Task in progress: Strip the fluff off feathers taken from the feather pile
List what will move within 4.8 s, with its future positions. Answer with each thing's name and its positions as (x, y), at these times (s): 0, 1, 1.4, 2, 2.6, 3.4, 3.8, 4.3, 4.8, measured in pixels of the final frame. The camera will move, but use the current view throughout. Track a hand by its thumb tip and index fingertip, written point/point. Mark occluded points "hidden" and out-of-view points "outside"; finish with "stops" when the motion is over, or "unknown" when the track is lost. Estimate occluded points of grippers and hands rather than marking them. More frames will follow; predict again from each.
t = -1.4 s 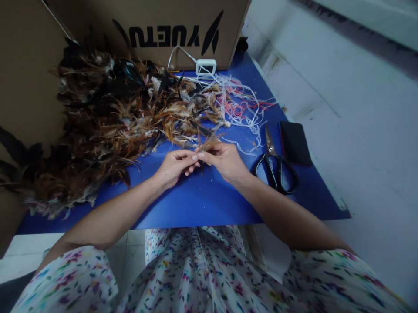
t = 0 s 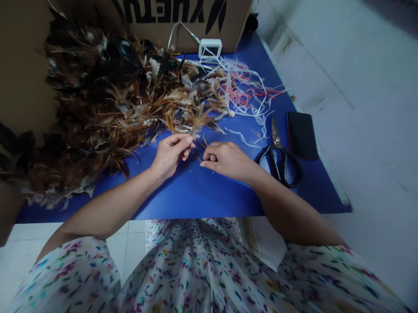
left hand: (196, 137)/(193, 140) (199, 140)/(197, 143) (199, 142)/(198, 144) (198, 138)/(195, 141) (200, 140)/(197, 143) (197, 140)/(197, 142) (200, 142)/(197, 144) (203, 145)/(200, 148) (204, 145)/(201, 148)
right hand: (204, 164)/(207, 164) (210, 156)/(213, 157) (211, 155)/(214, 155) (197, 143)/(201, 146) (201, 145)/(205, 148) (200, 147)/(202, 140) (198, 141)/(202, 144) (203, 139)/(203, 141) (201, 140)/(200, 144)

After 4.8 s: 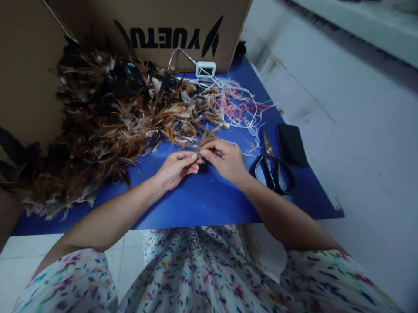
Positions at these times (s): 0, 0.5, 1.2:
left hand: (203, 155)/(200, 158) (201, 154)/(199, 156) (196, 148)/(194, 152)
right hand: (200, 150)/(199, 154) (203, 148)/(203, 149) (219, 168)/(219, 171)

